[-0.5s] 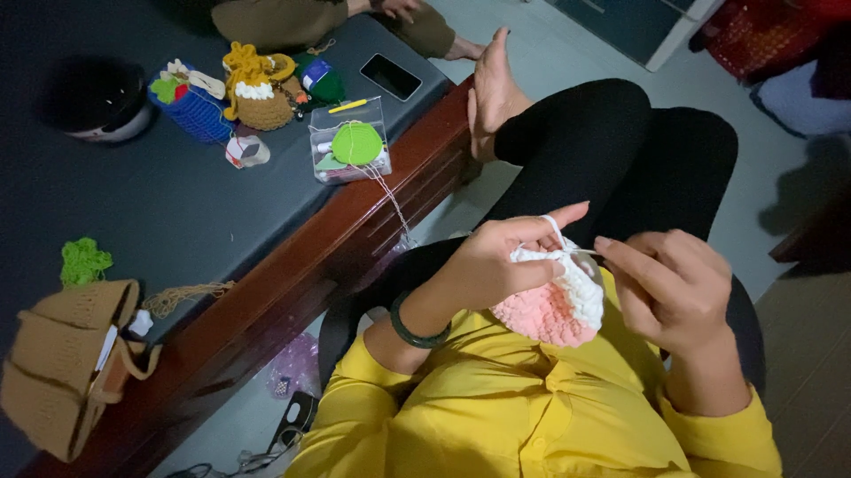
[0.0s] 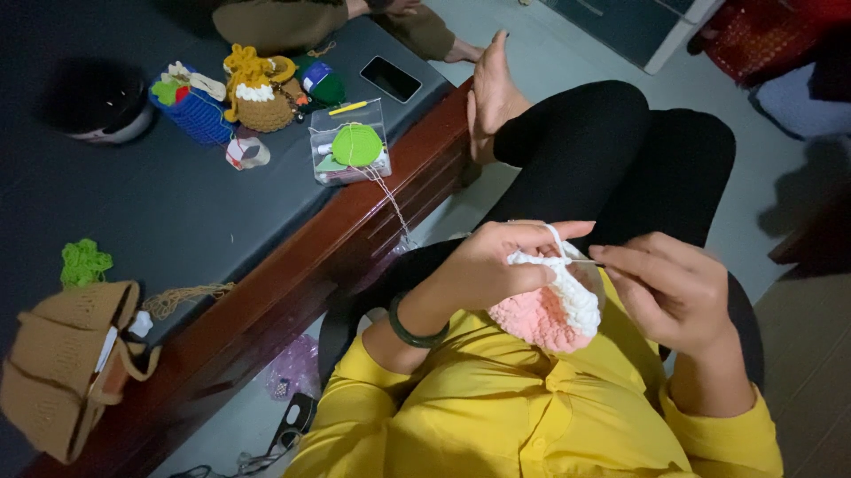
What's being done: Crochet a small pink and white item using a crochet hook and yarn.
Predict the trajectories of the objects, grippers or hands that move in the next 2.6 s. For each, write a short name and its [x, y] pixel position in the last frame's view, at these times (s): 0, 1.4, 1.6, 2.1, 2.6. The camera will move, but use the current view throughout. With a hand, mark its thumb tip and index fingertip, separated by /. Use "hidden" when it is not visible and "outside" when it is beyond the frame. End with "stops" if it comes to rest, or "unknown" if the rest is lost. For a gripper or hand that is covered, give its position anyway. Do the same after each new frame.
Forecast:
pink and white crochet piece: [549, 304] [557, 304] [566, 303] [559, 291] [551, 288]
crochet hook with yellow handle: [594, 263] [588, 251] [586, 249] [589, 245] [602, 258]
white yarn strand: [555, 235] [565, 230] [568, 226] [550, 217] [551, 226]
left hand: [541, 274]/[573, 273] [567, 259]/[588, 226] [556, 252]/[594, 224] [544, 254]/[580, 197] [543, 255]/[567, 247]
right hand: [618, 268]/[597, 255] [607, 265]/[591, 246] [601, 267]/[582, 241] [599, 264]/[585, 237] [644, 253]/[577, 248]

